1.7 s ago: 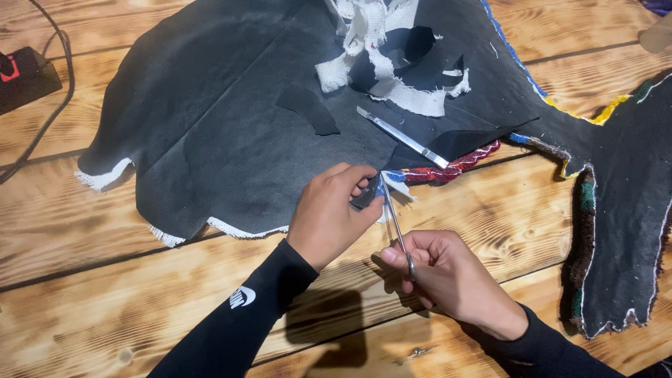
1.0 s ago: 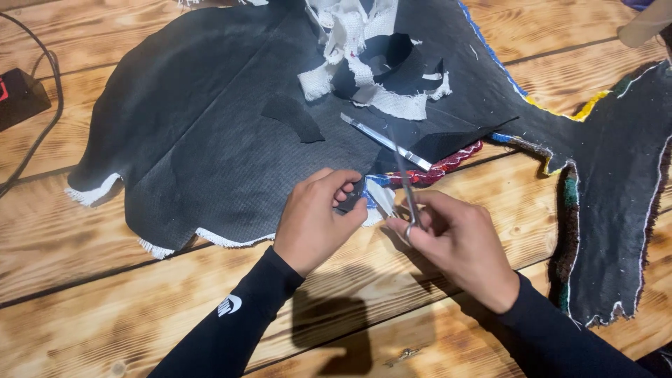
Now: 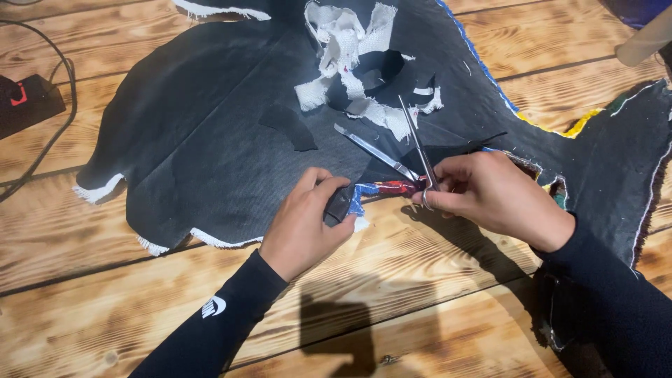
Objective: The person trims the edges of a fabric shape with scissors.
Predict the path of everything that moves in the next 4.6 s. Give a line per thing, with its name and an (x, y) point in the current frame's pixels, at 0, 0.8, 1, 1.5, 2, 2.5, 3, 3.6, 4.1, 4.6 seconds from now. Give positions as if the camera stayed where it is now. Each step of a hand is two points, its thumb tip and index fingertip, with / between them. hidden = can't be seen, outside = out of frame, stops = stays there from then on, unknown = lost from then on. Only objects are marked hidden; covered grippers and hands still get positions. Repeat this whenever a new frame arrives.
metal scissors: (420, 152) (415, 200) (405, 223) (400, 222) (380, 231) (360, 237) (355, 234) (348, 238) (348, 193) (309, 200)
left hand: (354, 219)/(344, 183) (336, 193)/(336, 186) (336, 189)/(336, 181) (337, 216)/(332, 188) (310, 209)/(307, 205) (310, 222)/(304, 220) (307, 227)/(303, 224) (305, 224)/(298, 219) (290, 202)/(286, 200) (293, 214)/(283, 184)
right hand: (417, 197)/(438, 195) (438, 241)/(433, 221) (433, 260)/(423, 241) (428, 250)/(423, 253) (395, 244)/(415, 272) (369, 255)/(389, 274) (362, 244)/(380, 270) (352, 256)/(373, 274) (351, 248)/(375, 238) (338, 217)/(330, 187)

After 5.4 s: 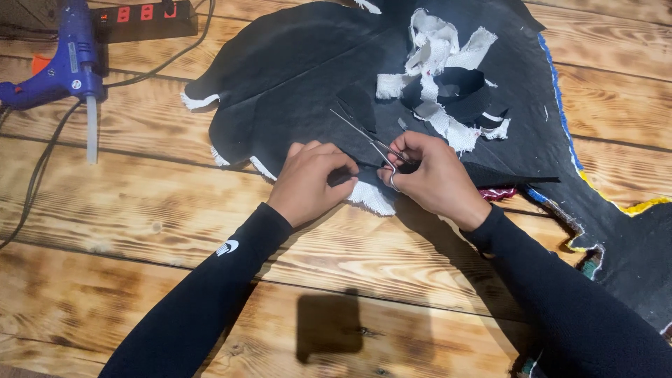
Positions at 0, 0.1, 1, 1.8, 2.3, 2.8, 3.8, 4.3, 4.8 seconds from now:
metal scissors: (370, 141) (386, 141) (377, 205) (373, 204) (371, 209) (371, 211) (389, 167) (373, 163) (383, 138)
right hand: (379, 176)/(394, 166) (382, 176)/(402, 170) (380, 217)/(391, 255) (378, 215)/(386, 254) (370, 214)/(380, 254) (367, 219)/(376, 252) (371, 208)/(388, 218) (369, 180)/(387, 168) (377, 171)/(394, 165)

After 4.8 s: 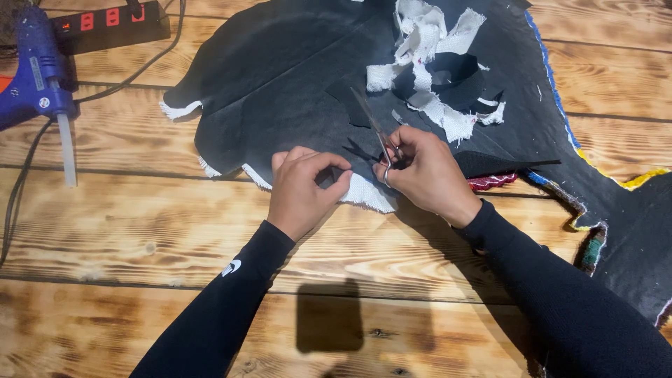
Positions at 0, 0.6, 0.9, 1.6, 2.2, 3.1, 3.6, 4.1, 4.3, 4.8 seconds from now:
metal scissors: (378, 136) (370, 133) (411, 185) (430, 211) (426, 204) (428, 198) (430, 200) (429, 195) (428, 195) (425, 203)
left hand: (350, 175)/(345, 172) (355, 205)/(362, 186) (363, 212)/(369, 184) (367, 205)/(374, 182) (369, 205)/(371, 195) (363, 201)/(360, 192) (363, 197)/(363, 187) (363, 180)/(365, 177) (363, 184)/(365, 179) (369, 200)/(367, 194)
right hand: (374, 171)/(391, 163) (378, 172)/(394, 164) (429, 232)/(447, 223) (454, 231)/(460, 254) (452, 219)/(460, 239) (456, 210)/(466, 232) (455, 211)/(465, 234) (455, 197)/(462, 226) (454, 197)/(462, 226) (449, 216)/(465, 238)

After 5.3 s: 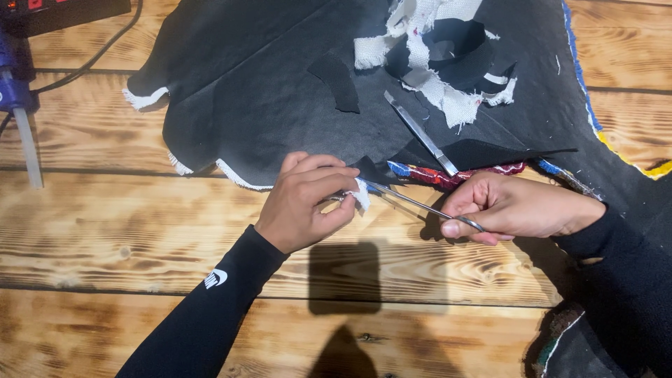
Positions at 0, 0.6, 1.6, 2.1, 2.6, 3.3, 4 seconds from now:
left hand: (352, 200)/(352, 194) (344, 184)/(350, 175) (351, 203)/(351, 193) (352, 205)/(351, 197) (343, 189)/(350, 179) (348, 202)/(350, 193) (351, 204)/(350, 196)
right hand: (445, 228)/(471, 244) (451, 207)/(467, 234) (443, 214)/(463, 240) (442, 230)/(463, 246) (448, 215)/(463, 241) (442, 217)/(459, 242) (437, 228)/(457, 246)

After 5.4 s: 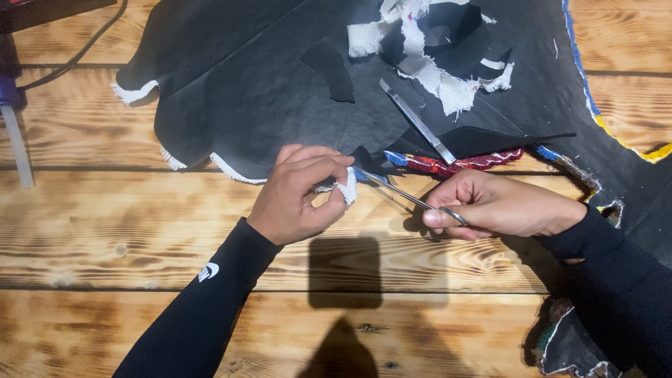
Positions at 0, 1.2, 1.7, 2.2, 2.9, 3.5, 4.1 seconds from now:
right hand: (424, 219)/(458, 236) (416, 222)/(453, 235) (419, 216)/(445, 234) (421, 213)/(452, 231) (421, 219)/(451, 234) stops

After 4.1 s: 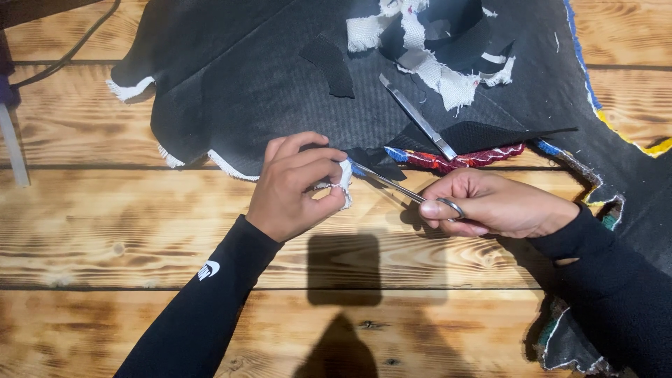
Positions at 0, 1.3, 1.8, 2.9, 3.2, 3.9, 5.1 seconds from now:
right hand: (424, 207)/(446, 231) (415, 206)/(431, 235) (408, 212)/(432, 235) (417, 197)/(435, 225) (412, 200)/(440, 225) (421, 193)/(449, 217) (413, 194)/(434, 222)

